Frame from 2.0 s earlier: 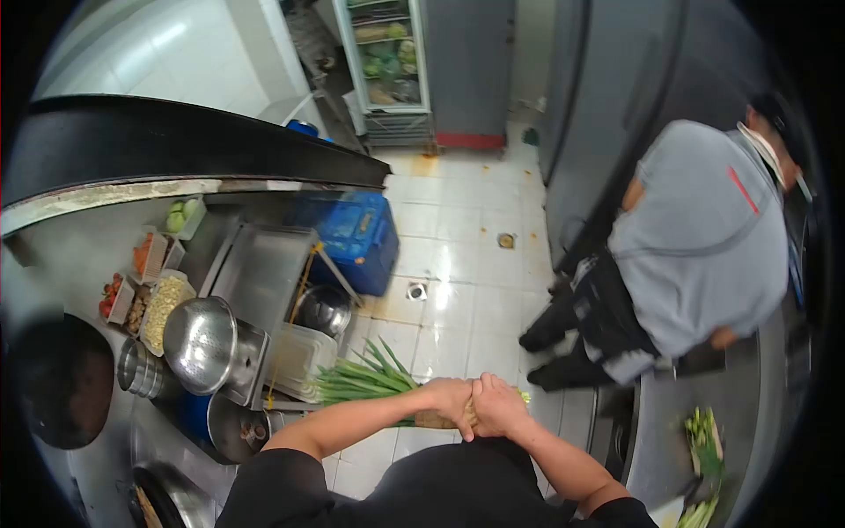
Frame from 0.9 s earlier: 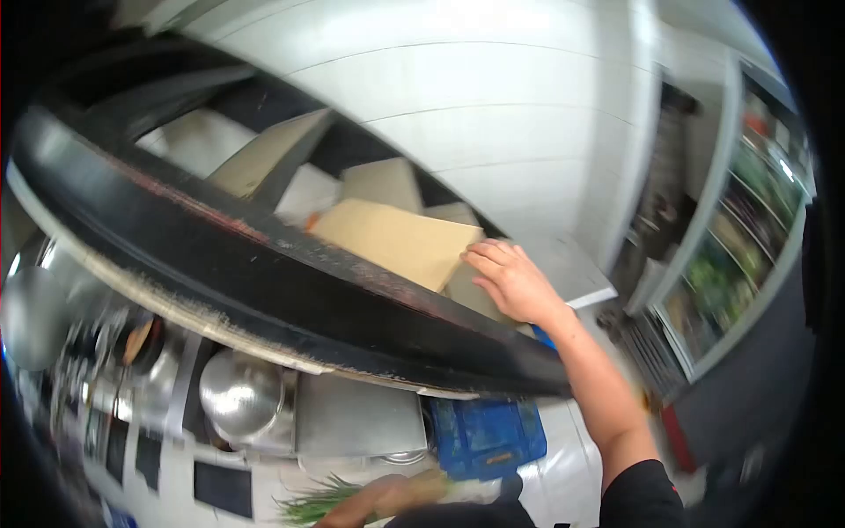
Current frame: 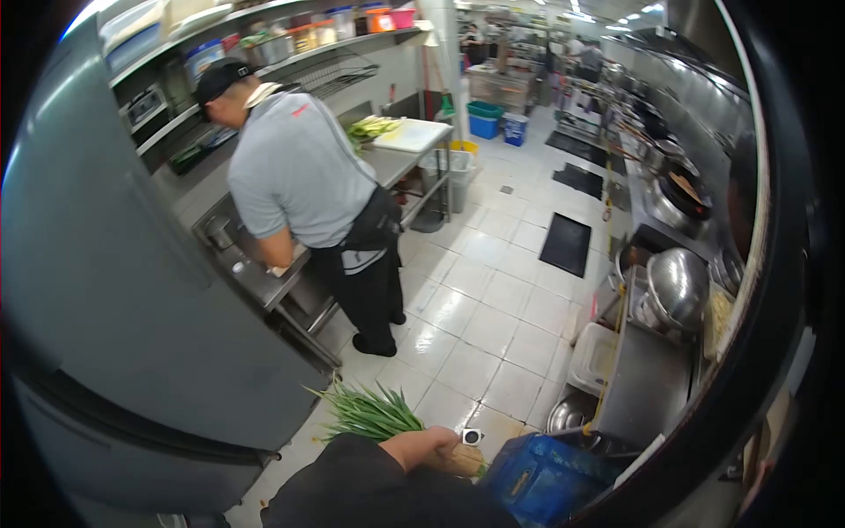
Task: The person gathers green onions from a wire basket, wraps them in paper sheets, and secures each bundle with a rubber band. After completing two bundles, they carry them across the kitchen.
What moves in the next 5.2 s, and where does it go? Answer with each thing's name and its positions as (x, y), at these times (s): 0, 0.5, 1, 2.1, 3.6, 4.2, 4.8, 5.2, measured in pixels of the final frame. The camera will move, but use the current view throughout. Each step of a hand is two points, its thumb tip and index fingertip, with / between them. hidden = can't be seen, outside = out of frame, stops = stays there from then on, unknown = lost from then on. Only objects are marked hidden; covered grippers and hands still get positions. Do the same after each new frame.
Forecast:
large paper-wrapped green onion bundle: (416, 438) (418, 391) (419, 348) (436, 341) (413, 142) (400, 126) (407, 122) (415, 128)
brown paper sheet: (732, 371) (654, 299) (569, 240) (510, 295) (397, 125) (408, 136) stops

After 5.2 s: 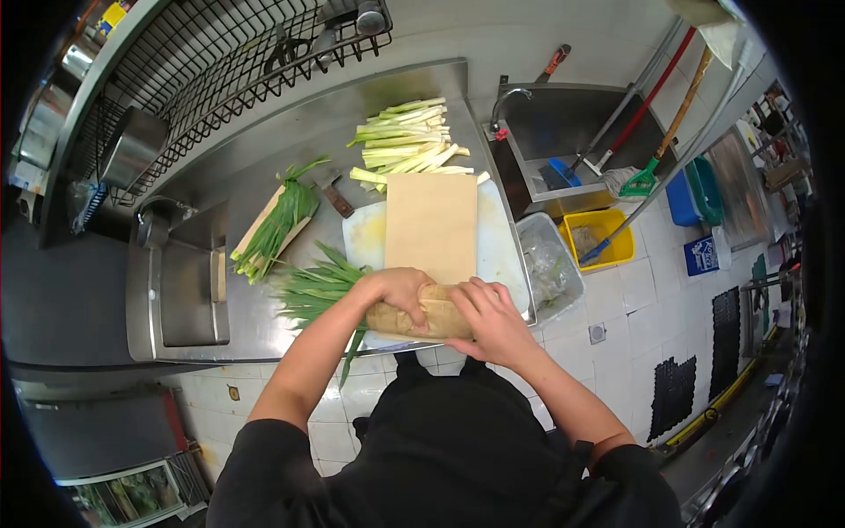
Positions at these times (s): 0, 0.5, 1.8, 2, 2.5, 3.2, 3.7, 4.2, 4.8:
large paper-wrapped green onion bundle: (396, 310) (377, 310) (375, 298) (372, 294) (378, 294) (406, 291) (418, 296) (424, 297) (428, 300)
left hand: (421, 326)/(429, 298) (409, 331)/(421, 312) (333, 291)/(365, 309) (342, 260)/(354, 269) (350, 260)/(339, 257) (392, 271)/(398, 245) (407, 311)/(436, 269) (408, 307)/(421, 273) (407, 308)/(427, 268)
right hand: (454, 338)/(454, 288) (431, 349)/(424, 286) (430, 330)/(424, 287) (431, 330)/(424, 286) (433, 329)/(426, 290) (434, 329)/(427, 289) (428, 324)/(429, 287) (395, 243)/(376, 237) (452, 241)/(462, 212)

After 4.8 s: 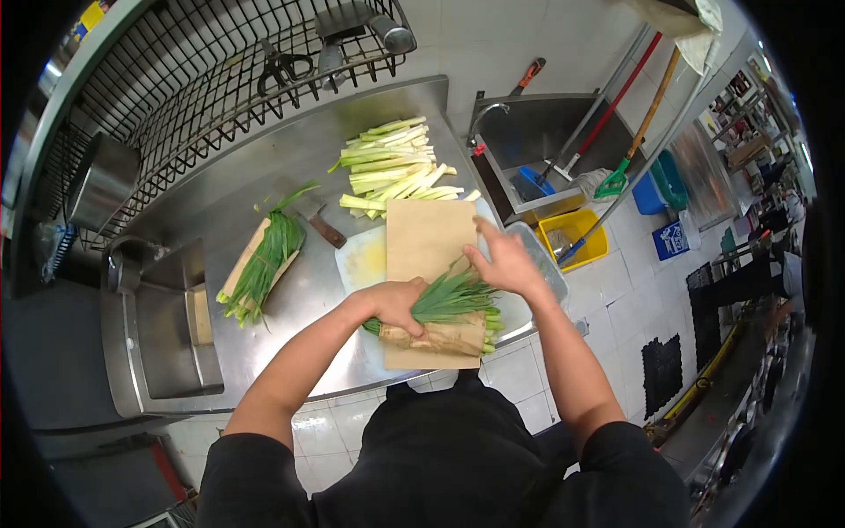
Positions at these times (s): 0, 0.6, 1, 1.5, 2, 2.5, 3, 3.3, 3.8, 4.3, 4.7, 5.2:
large paper-wrapped green onion bundle: (438, 323) (426, 319) (426, 313) (434, 313) (442, 307) (437, 301) (441, 305) (439, 298) (430, 296) (422, 284) (434, 311) (429, 294)
brown paper sheet: (430, 264) (430, 264) (430, 264) (430, 264) (432, 260) (431, 254) (431, 251) (425, 248) (417, 248) (414, 243) (424, 268) (425, 271)
left hand: (421, 334)/(432, 291) (421, 327)/(419, 285) (425, 313)/(418, 279) (419, 337)/(425, 265) (417, 330)/(424, 279) (419, 328)/(423, 277) (423, 328)/(422, 281) (422, 322)/(419, 280) (424, 320)/(413, 284) (423, 284)/(411, 261) (420, 337)/(416, 286) (414, 309)/(416, 263)
right hand: (461, 264)/(464, 233) (429, 346)/(423, 281) (430, 334)/(422, 282) (431, 333)/(419, 282) (438, 372)/(436, 360) (447, 301)/(449, 294) (439, 355)/(436, 347) (439, 329)/(439, 317) (435, 311)/(433, 280) (449, 305)/(424, 261) (450, 323)/(433, 289) (447, 310)/(431, 267)

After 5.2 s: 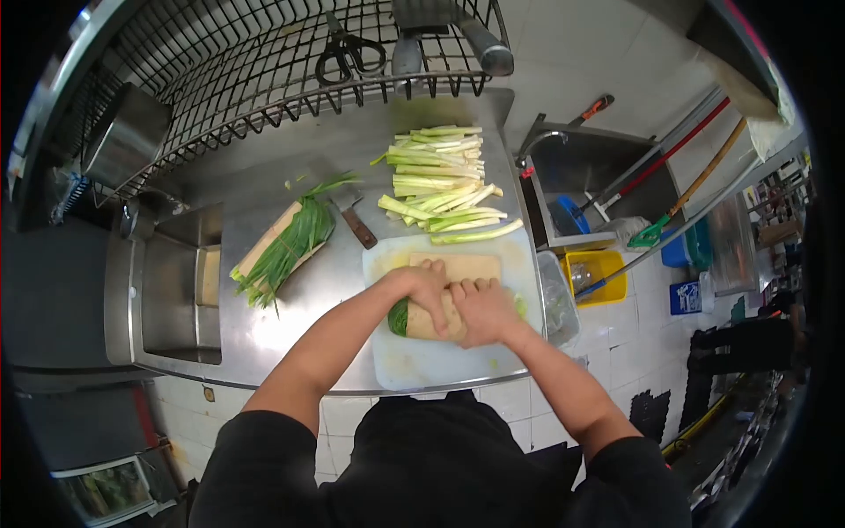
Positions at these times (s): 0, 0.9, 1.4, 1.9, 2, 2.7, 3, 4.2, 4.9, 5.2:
large paper-wrapped green onion bundle: (452, 317) (457, 296) (462, 285) (467, 335) (438, 358) (300, 426) (247, 410) (183, 348) (247, 370) (265, 399)
brown paper sheet: (453, 293) (457, 296) (460, 282) (458, 333) (439, 358) (302, 426) (249, 407) (183, 348) (249, 368) (267, 394)
smaller folded green onion bundle in paper: (284, 248) (284, 248) (284, 248) (284, 248) (284, 248) (284, 248) (284, 248) (447, 327) stops
left hand: (434, 330)/(443, 281) (444, 316)/(448, 255) (430, 300)/(371, 264) (361, 368)/(375, 331) (386, 376)/(401, 334) (260, 440)/(308, 393) (216, 418)/(251, 377) (159, 350)/(184, 329) (228, 359)/(255, 351) (241, 388)/(264, 372)
right hand: (466, 337)/(460, 290) (460, 315)/(459, 261) (465, 308)/(470, 257) (504, 343)/(463, 311) (466, 379)/(433, 345) (306, 432)/(297, 411) (246, 413)/(274, 393) (459, 304)/(503, 286) (412, 459)/(416, 461) (428, 472)/(435, 471)

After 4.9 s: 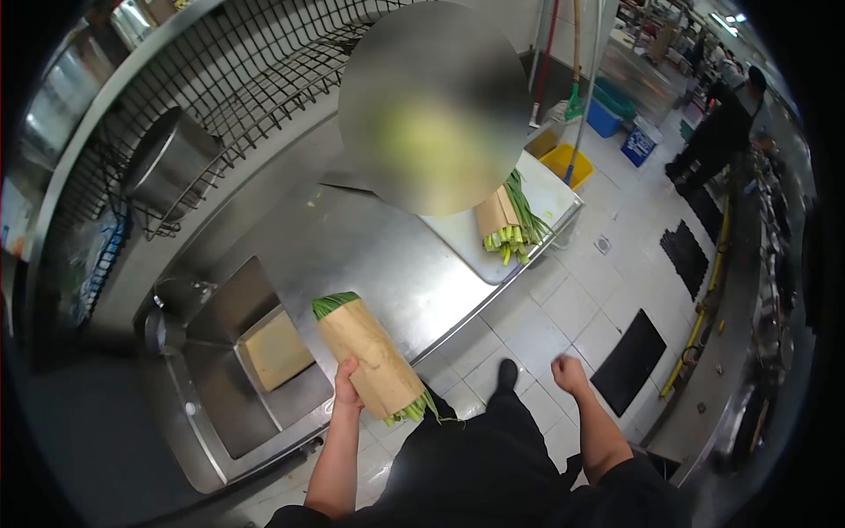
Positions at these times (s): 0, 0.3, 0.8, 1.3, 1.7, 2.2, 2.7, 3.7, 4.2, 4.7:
large paper-wrapped green onion bundle: (370, 359) (407, 367) (443, 351) (493, 439) (513, 394) (533, 340) (567, 362) (601, 229) (612, 307) (616, 174)
brown paper sheet: (370, 359) (407, 367) (437, 352) (492, 436) (513, 392) (533, 340) (567, 362) (605, 227) (612, 307) (616, 174)
left hand: (346, 355)/(365, 340) (381, 362)/(389, 343) (432, 354)/(426, 323) (506, 440)/(482, 433) (533, 437)/(516, 444) (546, 343)/(527, 350) (576, 366)/(555, 367) (614, 239)/(593, 224) (618, 310)/(607, 318) (625, 173)/(613, 178)
right hand: (552, 358)/(556, 360) (569, 375)/(573, 373) (623, 418)/(624, 424) (625, 391)/(624, 394) (629, 351)/(630, 355) (647, 261)/(648, 266) (648, 264)/(650, 267) (668, 282)/(668, 283) (679, 271)/(680, 276) (695, 227)/(694, 233)

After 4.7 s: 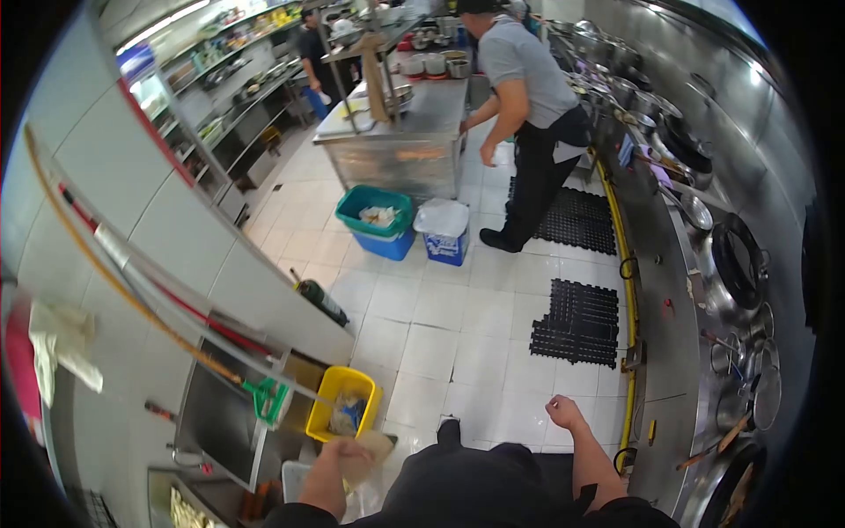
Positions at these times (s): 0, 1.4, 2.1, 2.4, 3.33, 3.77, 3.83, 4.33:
large paper-wrapped green onion bundle: (359, 459) (460, 209) hidden hidden hidden hidden hidden hidden
brown paper sheet: (359, 459) (460, 209) hidden hidden hidden hidden hidden hidden
left hand: (370, 454)/(365, 455) (469, 204)/(456, 210) (557, 225)/(546, 236) (562, 228)/(552, 239) (525, 160)/(517, 166) (495, 143)/(487, 145) (492, 144)/(484, 145) (476, 113)/(473, 111)
right hand: (544, 404)/(548, 404) (566, 98)/(565, 103) (558, 107)/(554, 100) (559, 109)/(553, 100) (556, 98)/(553, 103) (519, 123)/(517, 126) (510, 123)/(509, 126) (466, 123)/(462, 124)

